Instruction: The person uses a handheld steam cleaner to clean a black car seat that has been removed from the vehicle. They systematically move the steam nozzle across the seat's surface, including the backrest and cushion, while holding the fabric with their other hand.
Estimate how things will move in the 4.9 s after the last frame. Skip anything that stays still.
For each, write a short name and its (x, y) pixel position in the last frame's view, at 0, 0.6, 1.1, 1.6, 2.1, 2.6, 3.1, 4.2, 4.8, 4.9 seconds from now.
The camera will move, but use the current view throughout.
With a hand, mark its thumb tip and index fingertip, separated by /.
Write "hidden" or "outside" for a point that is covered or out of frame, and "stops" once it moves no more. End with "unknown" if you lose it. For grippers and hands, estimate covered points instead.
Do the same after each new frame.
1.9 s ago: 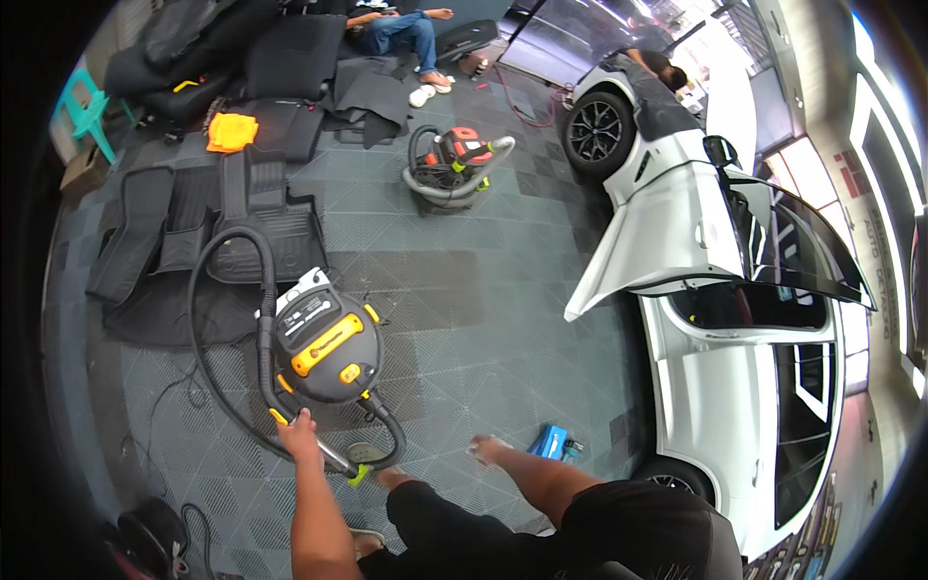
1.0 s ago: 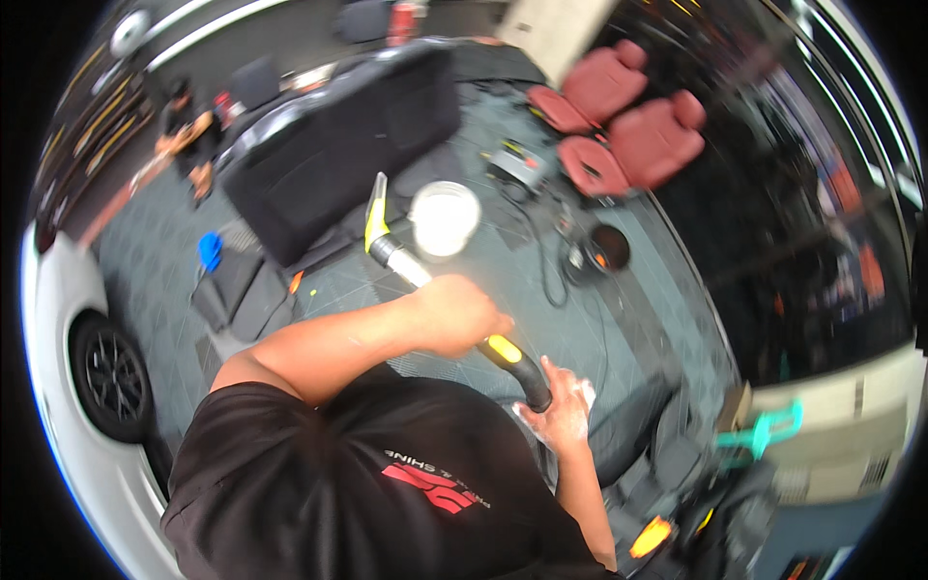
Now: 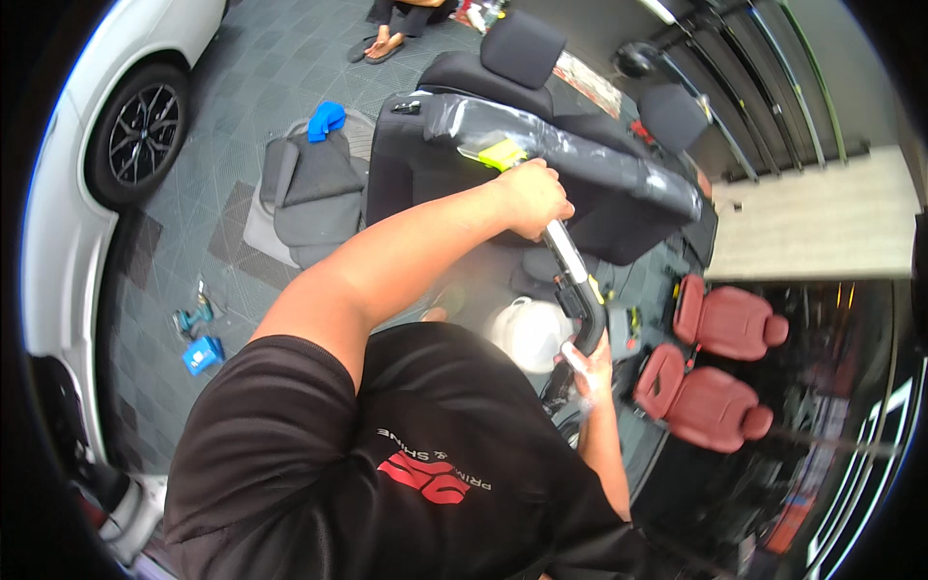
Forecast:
metal cleaner wand with yellow-green nozzle and black hose: (557, 239) (566, 160) (555, 162) (598, 186) (528, 180) (503, 165) (506, 153) (557, 169) (518, 147) (533, 147)
left hand: (534, 231)/(546, 217) (541, 144)/(546, 139) (545, 163)/(553, 138) (415, 120)/(406, 110) (371, 176)/(348, 154) (359, 162)/(341, 167) (389, 167)/(355, 155) (394, 145)/(375, 129) (391, 139)/(374, 126) (397, 135)/(381, 121)
right hand: (563, 345)/(581, 320) (624, 219)/(614, 226) (585, 202)/(582, 188) (632, 205)/(623, 195) (579, 196)/(562, 171) (557, 183)/(539, 152) (550, 176)/(542, 149) (603, 198)/(600, 185) (563, 165)/(562, 147) (575, 169)/(577, 156)

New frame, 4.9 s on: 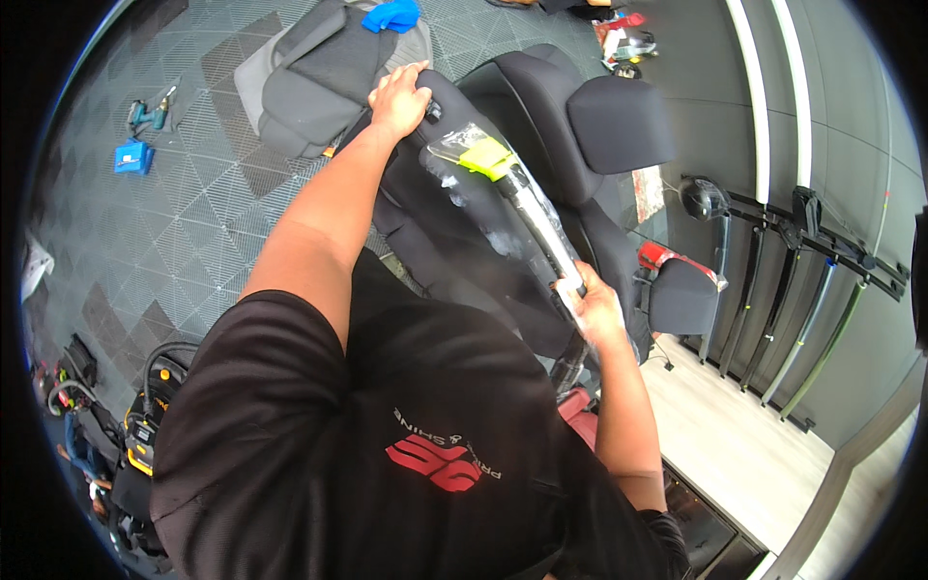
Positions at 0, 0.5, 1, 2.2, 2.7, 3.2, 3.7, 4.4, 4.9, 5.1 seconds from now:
metal cleaner wand with yellow-green nozzle and black hose: (536, 222) (565, 316) (496, 260) (503, 255) (545, 310) (510, 252) (512, 260) (540, 332) stops
left hand: (423, 91)/(423, 64) (389, 107)/(400, 79) (375, 139)/(358, 103) (378, 119)/(387, 92) (409, 103)/(416, 74) (417, 106)/(422, 76) (426, 97)/(430, 68) (392, 94)/(410, 77) (381, 94)/(402, 76) (380, 93)/(401, 74)
right hand: (553, 282)/(569, 266) (565, 362)/(576, 355) (507, 310)/(526, 303) (512, 310)/(528, 305) (546, 353)/(566, 340) (519, 306)/(544, 297) (516, 308)/(539, 302) (536, 367)/(553, 361) stops

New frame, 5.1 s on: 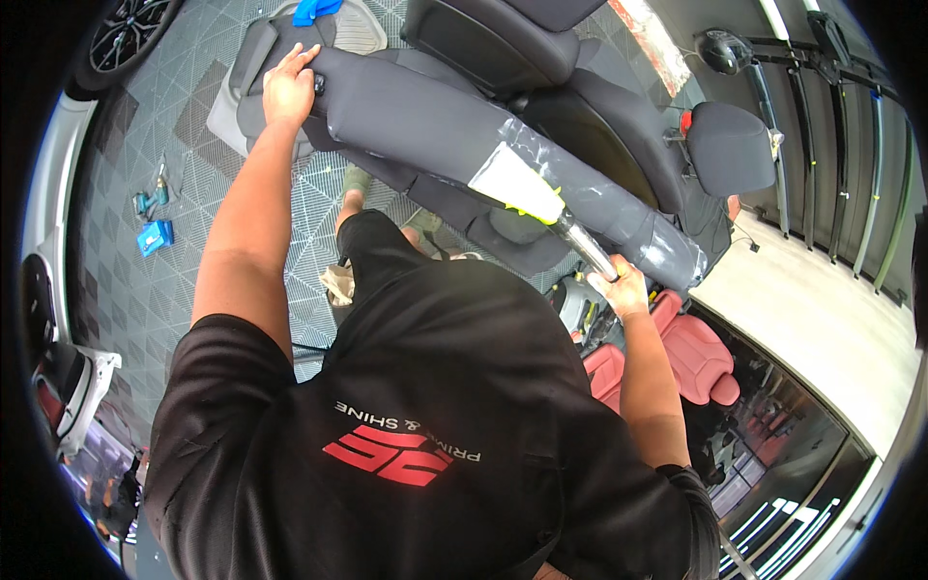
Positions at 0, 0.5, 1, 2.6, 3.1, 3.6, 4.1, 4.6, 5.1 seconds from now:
metal cleaner wand with yellow-green nozzle and black hose: (580, 239) (601, 253) (619, 292) hidden hidden hidden hidden (734, 158) (733, 200)
right hand: (584, 279)/(602, 266) (604, 288)/(620, 281) (615, 329)/(631, 331) (419, 278)/(446, 280) (410, 266)/(449, 278) (464, 193)/(482, 195) (482, 182)/(520, 171) (685, 266)/(707, 224) (722, 301)/(762, 270)

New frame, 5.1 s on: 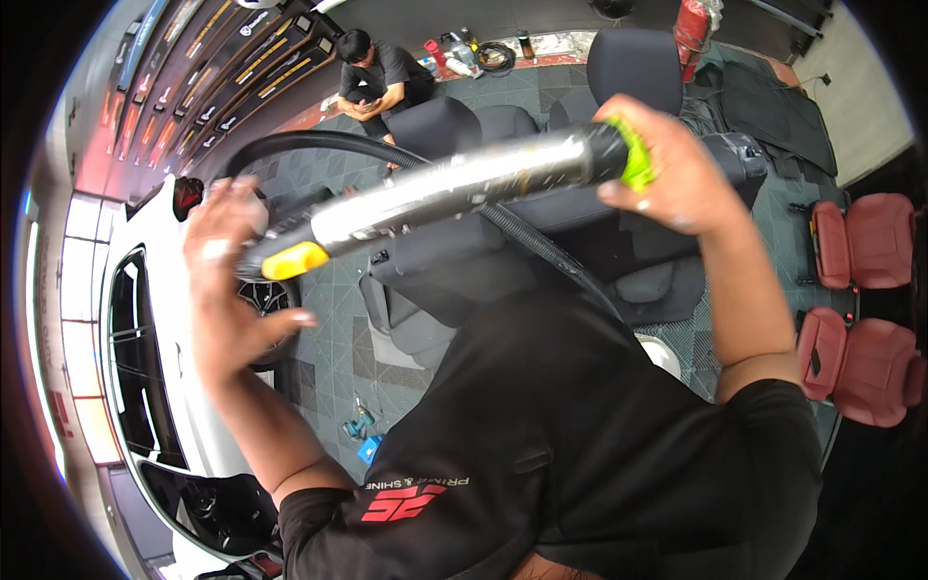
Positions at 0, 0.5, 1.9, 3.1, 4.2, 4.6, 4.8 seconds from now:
metal cleaner wand with yellow-green nozzle and black hose: (435, 188) hidden (532, 197) (369, 231) (547, 220) (513, 227) (491, 225)
left hand: (329, 302)/(272, 197) (45, 291)/(57, 288) (493, 233)/(485, 207) (333, 281)/(326, 266) (488, 272)/(472, 258) (453, 268)/(435, 254) (432, 261)/(414, 247)

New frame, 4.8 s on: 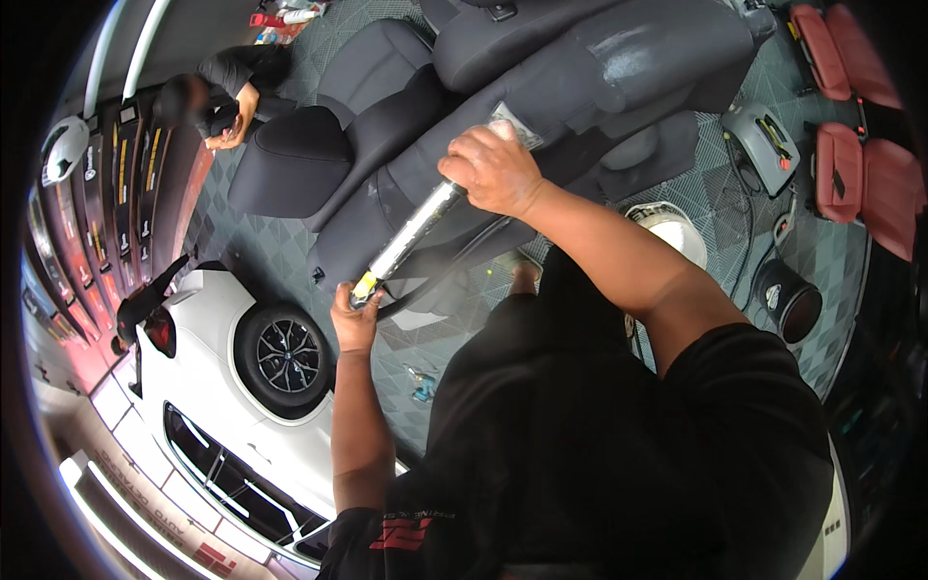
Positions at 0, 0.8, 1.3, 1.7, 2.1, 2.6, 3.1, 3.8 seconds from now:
metal cleaner wand with yellow-green nozzle and black hose: (416, 226) (340, 306) (384, 197) (315, 278) (314, 300) (313, 318) (315, 341) (391, 286)
left hand: (382, 291)/(357, 287) (323, 360)/(302, 358) (353, 272)/(328, 265) (303, 344)/(285, 343) (311, 351)/(299, 352) (317, 364)/(306, 363) (326, 388)/(317, 387) (381, 367)/(365, 361)
right hand: (456, 172)/(452, 172) (385, 246)/(366, 246) (436, 145)/(419, 129) (347, 237)/(336, 224) (337, 259)/(326, 248) (332, 279)/(319, 271) (325, 310)/(311, 301) (436, 230)/(400, 222)

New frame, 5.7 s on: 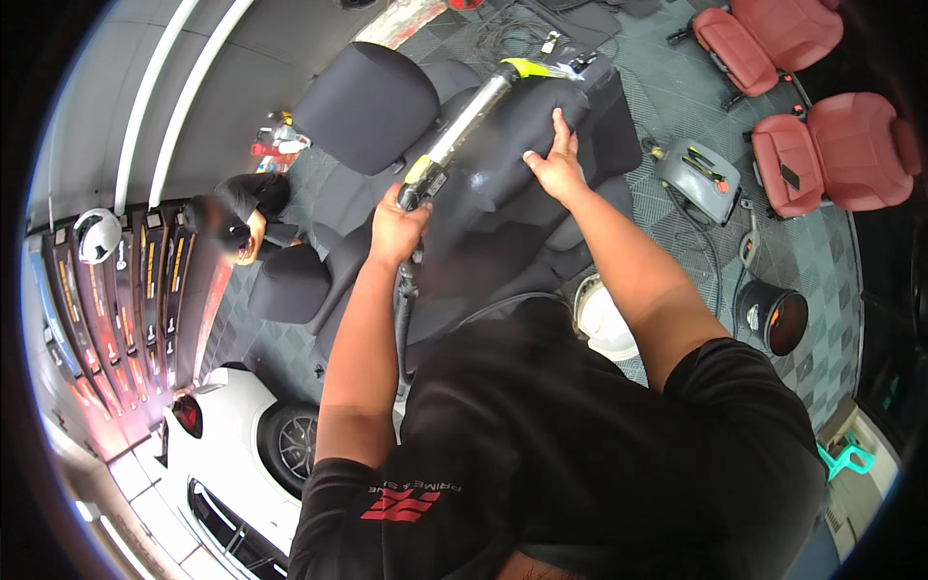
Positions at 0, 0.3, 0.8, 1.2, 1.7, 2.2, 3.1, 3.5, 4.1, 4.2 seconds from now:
metal cleaner wand with yellow-green nozzle and black hose: (464, 123) (425, 204) (425, 183) (408, 236) (368, 276) (482, 157) (416, 259) (401, 285) (446, 158) (465, 149)
left hand: (421, 216)/(412, 213) (393, 290)/(385, 281) (390, 268)/(382, 263) (381, 312)/(371, 304) (347, 353)/(336, 347) (426, 235)/(413, 230) (392, 319)/(382, 317) (380, 345)/(370, 344) (415, 242)/(403, 238) (434, 224)/(425, 218)
right hand: (527, 155)/(563, 111) (534, 158)/(563, 111) (549, 160)/(553, 107) (524, 149)/(522, 93) (547, 117)/(545, 79) (523, 138)/(510, 97) (448, 229)/(437, 207) (426, 258)/(417, 237) (489, 116)/(476, 97) (509, 108)/(495, 88)

